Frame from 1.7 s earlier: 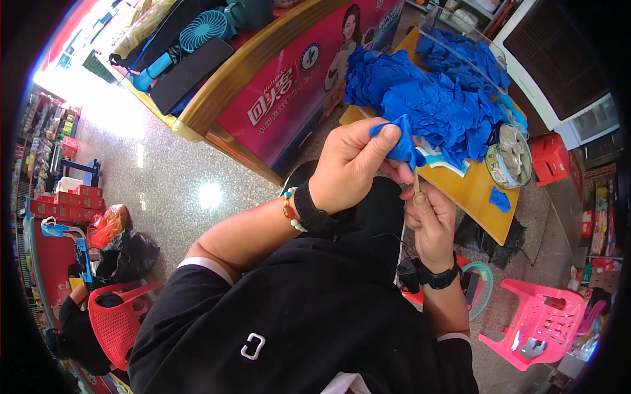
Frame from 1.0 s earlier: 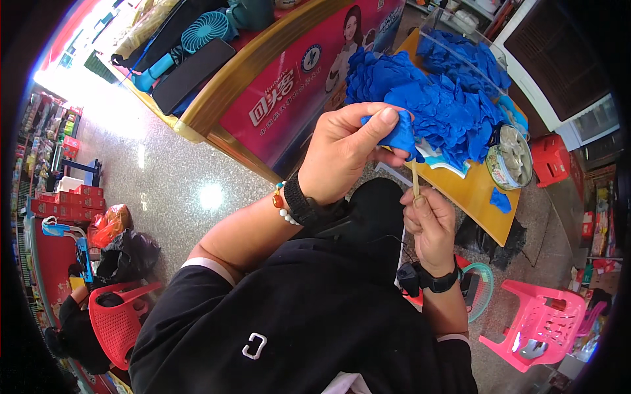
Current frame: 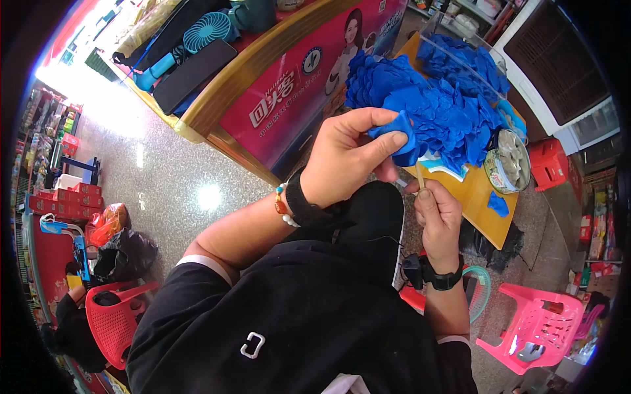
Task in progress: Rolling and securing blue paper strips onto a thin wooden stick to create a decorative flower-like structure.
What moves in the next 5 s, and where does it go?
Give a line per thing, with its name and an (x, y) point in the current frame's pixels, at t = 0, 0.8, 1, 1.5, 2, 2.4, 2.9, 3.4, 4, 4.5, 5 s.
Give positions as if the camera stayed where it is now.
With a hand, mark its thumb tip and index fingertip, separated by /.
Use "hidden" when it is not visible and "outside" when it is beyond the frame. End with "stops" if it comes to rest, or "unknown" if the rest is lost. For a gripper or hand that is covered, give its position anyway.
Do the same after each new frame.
thin wooden stick: (420, 176) (413, 179) (418, 174) (414, 177) (416, 189) (423, 178) (422, 172) (428, 180) (418, 191) (423, 180) (410, 186)
blue petal-shaped piece: (402, 138) (409, 143) (406, 142) (406, 142) (416, 152) (409, 148) (404, 133) (421, 149) (395, 161) (400, 171) (379, 162)
left hand: (398, 135)/(406, 127) (394, 128)/(403, 129) (393, 127)/(401, 130) (393, 124)/(399, 129) (405, 139)/(407, 142) (397, 138)/(402, 142) (393, 122)/(398, 128) (409, 138)/(417, 139) (420, 178)/(419, 172) (407, 149)/(404, 150) (397, 162)/(398, 163)
right hand: (422, 191)/(409, 190) (417, 194)/(400, 195) (420, 191)/(409, 188) (417, 192)/(404, 193) (420, 197)/(404, 201) (427, 190)/(420, 185) (431, 191)/(422, 188) (432, 193)/(417, 196) (421, 202)/(410, 202) (425, 190)/(414, 188) (413, 202)/(412, 199)

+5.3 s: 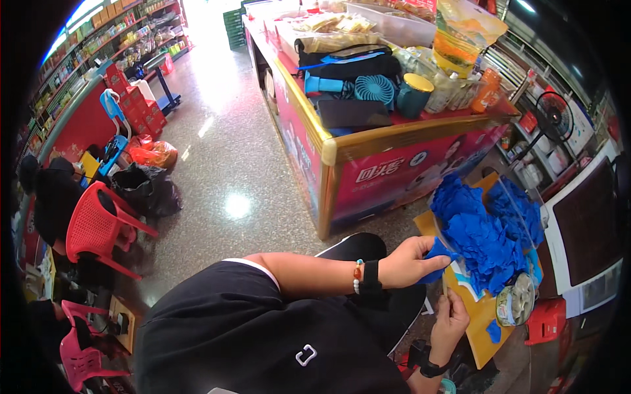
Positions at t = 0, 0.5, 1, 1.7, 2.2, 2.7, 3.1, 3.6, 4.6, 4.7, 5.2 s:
thin wooden stick: (445, 285) (423, 317) (422, 309) (423, 300) (420, 294) (428, 293) (424, 298) (435, 282) (430, 275) (431, 275) (436, 269)
blue petal-shaped piece: (437, 256) (417, 298) (416, 287) (416, 277) (406, 279) (415, 270) (423, 267) (436, 253) (429, 245) (429, 246) (436, 236)
left hand: (449, 259)/(448, 261) (431, 304)/(427, 302) (429, 292)/(427, 293) (431, 281)/(429, 282) (414, 248)/(418, 249) (402, 250)/(406, 247) (412, 245)/(420, 250) (433, 240)/(436, 244) (429, 241)/(427, 248) (429, 239)/(429, 246) (421, 261)/(432, 254)
right hand: (444, 298)/(444, 292) (420, 327)/(420, 320) (418, 323)/(418, 315) (422, 316)/(420, 307) (422, 314)/(422, 305) (422, 318)/(418, 309) (423, 318)/(419, 309) (434, 300)/(427, 294) (430, 285)/(427, 280) (431, 286)/(428, 281) (435, 287)/(431, 282)

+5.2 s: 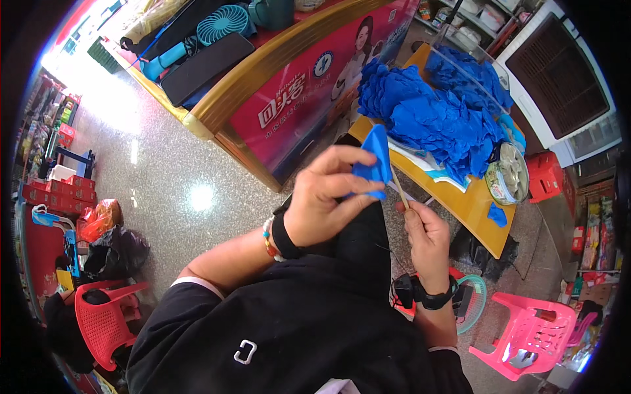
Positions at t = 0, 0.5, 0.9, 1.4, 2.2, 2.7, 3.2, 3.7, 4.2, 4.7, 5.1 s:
thin wooden stick: (399, 189) (404, 194) (400, 200) (401, 203) (403, 190) (399, 203) stops
blue petal-shaped piece: (376, 160) (379, 170) (374, 180) (374, 186) (377, 158) (379, 167) (370, 165) (380, 170) (382, 170) (372, 170) (381, 167)
left hand: (370, 199)/(380, 187) (361, 175)/(355, 148) (368, 156)/(369, 163) (371, 166)/(365, 171) (365, 151)/(380, 149) (365, 154)/(381, 162) (376, 160)/(376, 159) (381, 165)/(383, 171) (369, 155)/(381, 156) (380, 171)/(383, 166) (374, 160)/(382, 165)

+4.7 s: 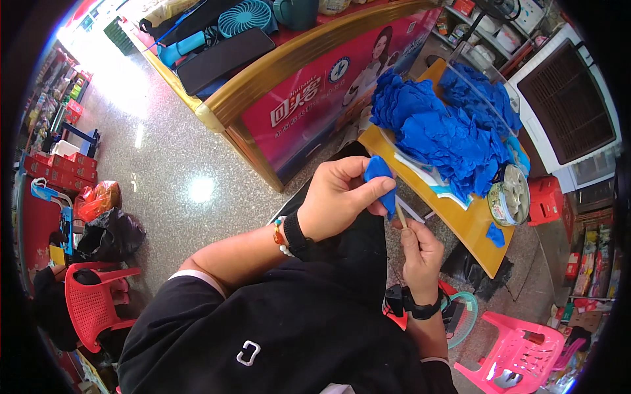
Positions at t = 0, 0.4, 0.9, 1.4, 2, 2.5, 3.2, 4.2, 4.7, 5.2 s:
thin wooden stick: (400, 215) (402, 216) (402, 218) (401, 217) (396, 207) (406, 203) (399, 209) (408, 207) (400, 211) (397, 205)
left hand: (389, 182)/(393, 178) (385, 171)/(392, 176) (382, 174)/(389, 177) (383, 173)/(392, 177) (377, 171)/(387, 161) (381, 218)/(379, 156) (382, 183)/(391, 185) (374, 179)/(378, 183) (376, 170)/(381, 175) (383, 179)/(390, 181)

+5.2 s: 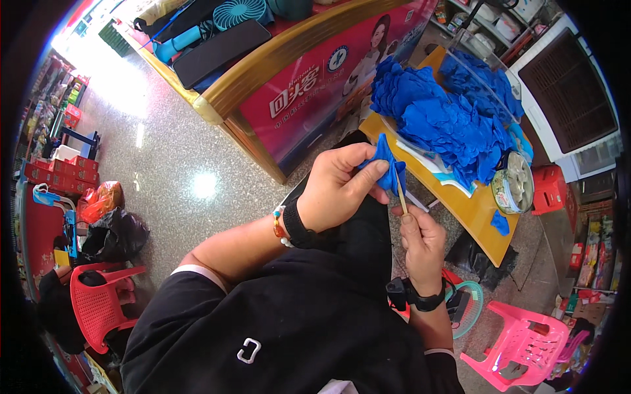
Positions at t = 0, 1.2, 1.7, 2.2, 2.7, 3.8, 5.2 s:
thin wooden stick: (400, 192) (442, 164) (451, 149) (453, 152) (455, 149) (460, 153) (463, 160)
blue petal-shaped piece: (387, 165) (380, 152) (395, 184) (391, 180) (397, 194) (411, 177) (404, 181)
left hand: (385, 165)/(392, 167) (362, 141)/(370, 149) (383, 159)/(391, 164) (381, 155)/(390, 154) (394, 164)/(387, 176) (392, 189)/(393, 182) (387, 167)/(388, 166)
right hand: (405, 217)/(396, 212) (418, 216)/(417, 208) (418, 189)/(417, 191) (414, 198)/(417, 201) (412, 194)/(426, 183) (427, 179)/(432, 181) (425, 191)/(432, 198)

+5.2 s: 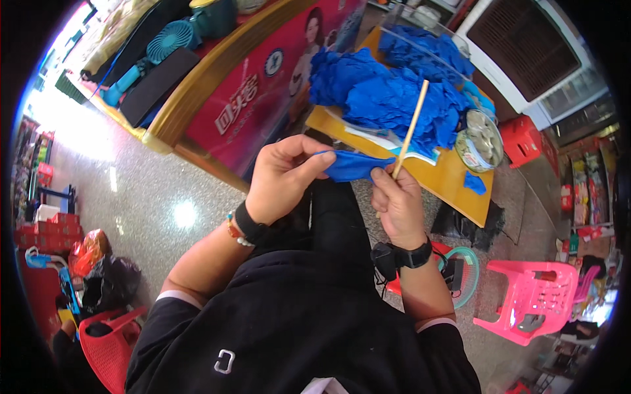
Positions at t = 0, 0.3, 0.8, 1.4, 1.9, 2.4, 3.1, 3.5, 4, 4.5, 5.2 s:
thin wooden stick: (411, 130) (454, 137) (477, 99) (384, 73) (397, 69) (422, 70) (423, 102) (405, 89) (391, 78) (392, 83) (425, 127)
blue petal-shaped piece: (353, 165) (408, 132) (450, 94) hidden hidden hidden hidden hidden hidden hidden hidden
blue petal-shaped piece: hidden hidden hidden hidden hidden hidden (393, 111) (380, 109) (349, 120) (358, 133) (367, 185)
left hand: (330, 155)/(332, 154) (323, 145)/(325, 150) (313, 147)/(314, 153) (321, 148)/(322, 153) (320, 153)/(321, 158) (321, 157)/(324, 160) (381, 122)/(375, 116) (381, 119)/(380, 114) (345, 128)/(346, 118) (347, 139)/(353, 123) (352, 197)/(343, 199)
right hand: (379, 170)/(388, 175) (428, 150)/(431, 158) (456, 101)/(455, 108) (379, 100)/(396, 94) (398, 95)/(400, 97) (404, 96)/(410, 97) (406, 123)/(411, 111) (395, 98)/(390, 98) (376, 103)/(383, 88) (372, 115)/(373, 121) (374, 183)/(365, 176)

